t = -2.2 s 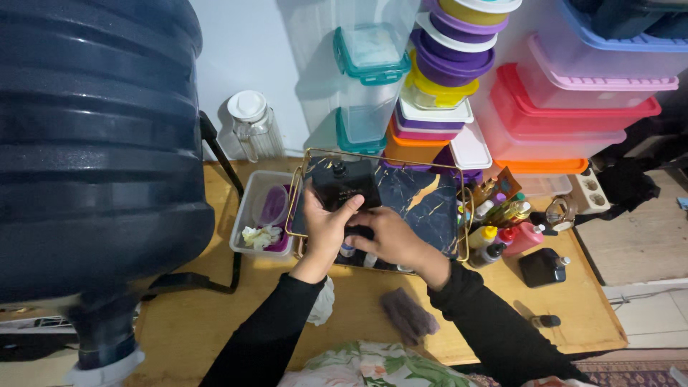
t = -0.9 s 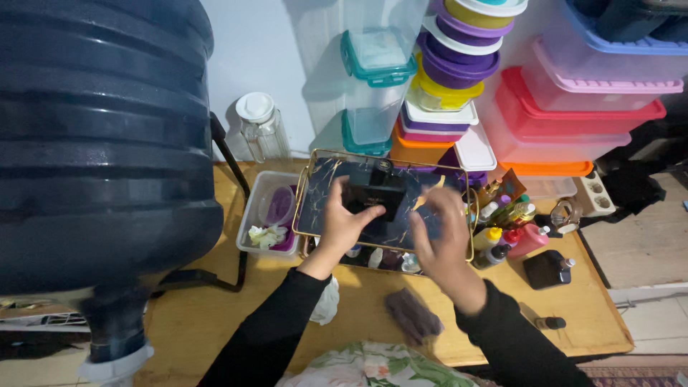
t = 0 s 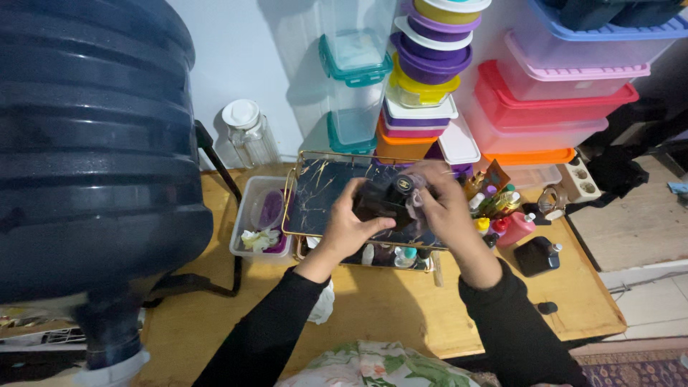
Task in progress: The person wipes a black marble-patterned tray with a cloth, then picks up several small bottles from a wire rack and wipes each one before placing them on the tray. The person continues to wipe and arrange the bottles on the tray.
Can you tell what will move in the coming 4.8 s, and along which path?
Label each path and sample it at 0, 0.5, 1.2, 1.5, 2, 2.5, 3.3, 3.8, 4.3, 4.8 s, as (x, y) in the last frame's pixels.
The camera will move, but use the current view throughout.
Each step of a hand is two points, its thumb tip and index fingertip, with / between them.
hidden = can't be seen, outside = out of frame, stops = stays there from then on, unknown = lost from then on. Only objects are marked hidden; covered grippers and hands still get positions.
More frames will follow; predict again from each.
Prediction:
black square Chanel perfume bottle: (385, 203) (389, 198) (381, 182) (388, 160) (397, 180) (405, 198) (399, 164) (404, 191) (434, 171) (460, 166)
mauve cleaning cloth: (419, 202) (416, 203) (463, 182) (462, 186) (382, 184) (398, 205) (411, 188) (454, 199) (455, 194) (556, 224)
left hand: (393, 222)/(375, 190) (383, 198)/(380, 186) (355, 178)/(370, 165) (365, 162)/(370, 143) (406, 206)/(393, 180) (392, 225)/(389, 198) (375, 187)/(373, 173) (371, 183)/(385, 171) (432, 192)/(425, 151) (450, 202)/(451, 154)
right hand: (425, 192)/(416, 176) (409, 195)/(412, 176) (471, 163)/(460, 150) (473, 168)/(464, 153) (393, 193)/(398, 166) (405, 221)/(404, 194) (390, 220)/(389, 189) (479, 174)/(467, 151) (433, 199)/(454, 177) (569, 213)/(569, 197)

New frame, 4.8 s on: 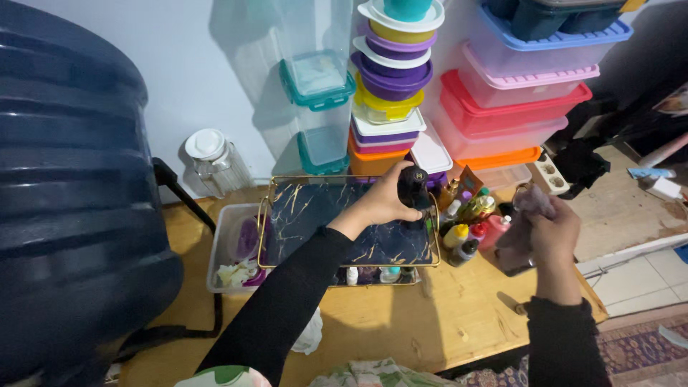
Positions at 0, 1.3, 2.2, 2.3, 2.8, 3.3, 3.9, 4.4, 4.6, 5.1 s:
black square Chanel perfume bottle: (414, 190) (434, 205) stops
mauve cleaning cloth: (522, 224) (541, 272) (466, 233) (461, 221) (395, 199) (412, 211) (446, 244) (397, 201) (378, 230) (403, 216)
dark navy Zara perfume bottle: (515, 259) (522, 250) (426, 241) (419, 237) (389, 231) (410, 231) (427, 236) (376, 217) (367, 213) (359, 215)
left hand: (418, 215)/(415, 166) (397, 193)/(380, 162) (417, 224)/(428, 207) (405, 220)/(418, 204) (405, 228)/(395, 207) (412, 231)/(402, 203) (420, 245)/(415, 205) (356, 198)/(380, 186) (358, 193)/(384, 191) (354, 188)/(379, 189)
right hand: (534, 211)/(532, 195) (525, 245)/(545, 242) (440, 208)/(439, 177) (461, 179)/(453, 160) (394, 210)/(397, 188) (416, 228)/(417, 206) (450, 197)/(428, 192) (405, 216)/(390, 190) (388, 248)/(381, 207) (420, 224)/(406, 205)

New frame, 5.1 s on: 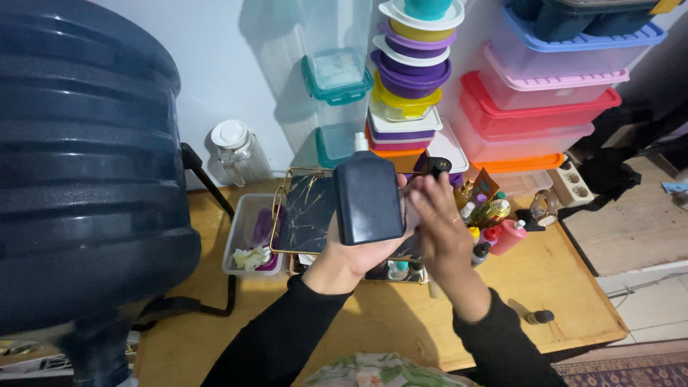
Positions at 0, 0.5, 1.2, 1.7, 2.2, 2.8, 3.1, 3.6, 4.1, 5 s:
mauve cleaning cloth: (414, 207) (365, 242) (386, 199) (361, 239) (381, 195) (387, 239) (431, 245) (486, 248) (521, 242) (549, 263)
dark navy Zara perfume bottle: (369, 199) (369, 193) (373, 205) (370, 201) (383, 221) (372, 207) (385, 211) (398, 202) (409, 200) (421, 184)
left hand: (367, 177)/(390, 179) (355, 189)/(389, 190) (348, 190)/(370, 184) (310, 187)/(363, 180) (338, 191)/(384, 186) (375, 204)/(373, 187) (388, 212)/(384, 189) (398, 212)/(400, 184) (417, 221)/(387, 183) (416, 205)/(410, 177)
right hand: (430, 217)/(416, 196) (381, 243)/(369, 221) (395, 195)/(395, 175) (374, 252)/(356, 236) (395, 201)/(387, 182) (398, 238)/(389, 228) (447, 230)/(446, 220) (517, 230)/(522, 222) (542, 226)/(543, 218) (581, 245)/(581, 243)

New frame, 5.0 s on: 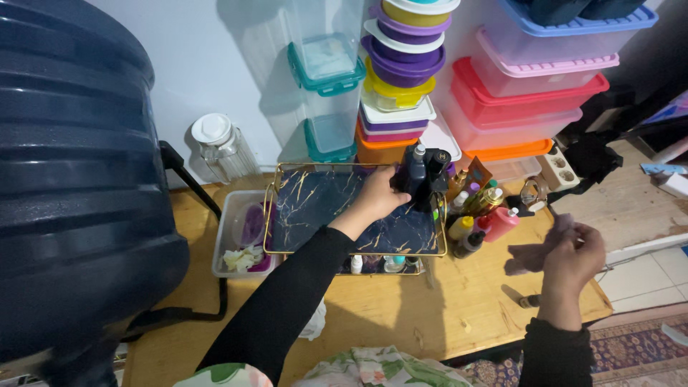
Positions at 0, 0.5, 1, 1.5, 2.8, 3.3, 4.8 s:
mauve cleaning cloth: (540, 249) (496, 253) (449, 267) (442, 262) (334, 192) (361, 217) (309, 202)
dark squeeze bottle with black nozzle: (469, 243) (469, 243) (477, 245) (424, 233) (289, 218) (276, 214) (300, 192)
left hand: (407, 196)/(401, 167) (367, 205)/(363, 188) (370, 223)/(372, 209) (419, 257)/(418, 200) (309, 203)/(340, 199) (282, 196)/(320, 197) (292, 191)/(327, 191)
right hand: (571, 231)/(571, 229) (512, 240)/(518, 231) (457, 240)/(477, 237) (439, 234)/(453, 202) (340, 208)/(343, 183) (380, 190)/(355, 184) (317, 221)/(310, 204)

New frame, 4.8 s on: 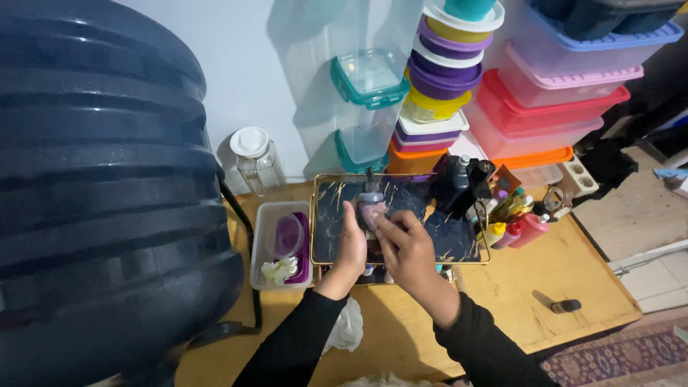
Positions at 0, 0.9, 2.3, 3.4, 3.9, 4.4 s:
mauve cleaning cloth: (372, 217) (372, 231) (428, 240) (493, 242) (557, 254) (490, 235)
dark squeeze bottle with black nozzle: (370, 207) (368, 210) (326, 172) stops
squeeze bottle with yellow nozzle: (493, 233) (493, 233) (493, 233) hidden (538, 232) (448, 232)
left hand: (343, 205)/(375, 204) (337, 200)/(371, 204) (341, 187)/(318, 167) (393, 224)/(392, 222) (402, 228)/(399, 224) (458, 256)/(453, 215)
right hand: (380, 235)/(375, 219) (379, 250)/(371, 236) (443, 235)/(440, 226) (494, 224)/(498, 227) (562, 214)/(565, 222) (484, 214)/(480, 209)

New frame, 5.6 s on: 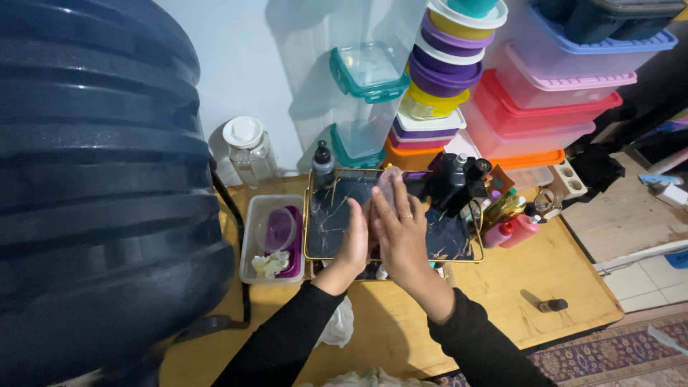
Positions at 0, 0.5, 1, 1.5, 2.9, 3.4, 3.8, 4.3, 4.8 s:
mauve cleaning cloth: (388, 187) (406, 245) (390, 232) (400, 226) (402, 243) (394, 225) (394, 227) (394, 229) (459, 233)
squeeze bottle with yellow nozzle: (382, 199) (389, 212) (380, 201) (386, 205) (379, 203) (356, 170) (345, 168) stops
left hand: (349, 202)/(387, 188) (375, 203)/(393, 207) (367, 201)/(380, 189) (369, 203)/(386, 201) (349, 200)/(367, 189) (331, 202)/(342, 194) (331, 201)/(341, 182) (337, 201)/(348, 187) (379, 212)/(382, 217)
right hand: (379, 222)/(378, 192) (414, 190)/(404, 179) (392, 220)/(390, 200) (402, 224)/(391, 206) (378, 219)/(379, 201) (352, 185)/(361, 169) (340, 184)/(353, 163) (349, 186)/(361, 163) (457, 183)/(456, 179)

